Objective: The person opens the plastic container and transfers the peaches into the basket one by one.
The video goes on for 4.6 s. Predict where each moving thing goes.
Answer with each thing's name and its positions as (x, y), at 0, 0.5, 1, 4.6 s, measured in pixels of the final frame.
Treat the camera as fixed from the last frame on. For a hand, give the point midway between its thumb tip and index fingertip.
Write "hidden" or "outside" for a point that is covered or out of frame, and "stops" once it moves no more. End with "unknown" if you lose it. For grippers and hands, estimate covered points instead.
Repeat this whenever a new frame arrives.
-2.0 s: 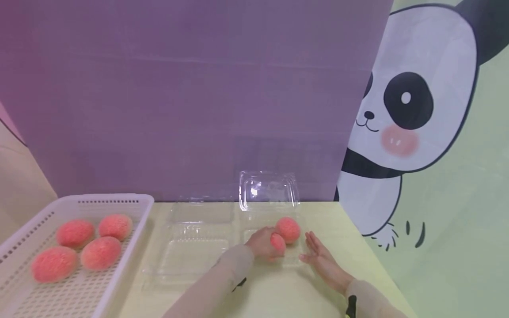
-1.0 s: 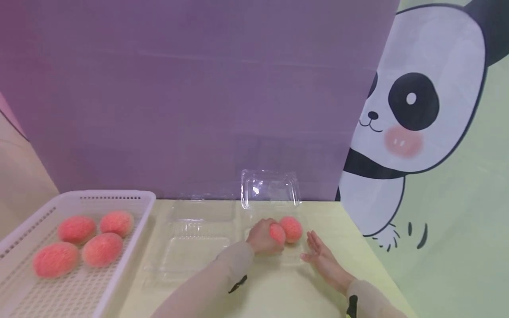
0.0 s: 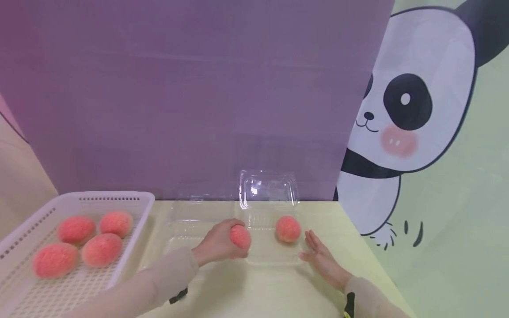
pink peach: (239, 238) (212, 237) (161, 224) (40, 293)
left hand: (248, 240) (222, 240) (175, 223) (58, 282)

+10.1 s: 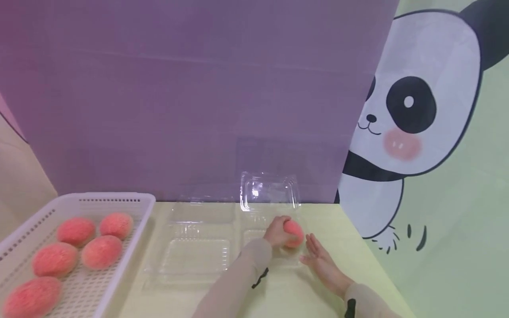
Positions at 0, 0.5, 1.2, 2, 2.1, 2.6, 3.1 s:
pink peach: (292, 234) (294, 235) (294, 236) (281, 218) (277, 219) (261, 225) (216, 235)
left hand: (295, 227) (301, 236) (301, 236) (287, 219) (284, 220) (268, 226) (225, 235)

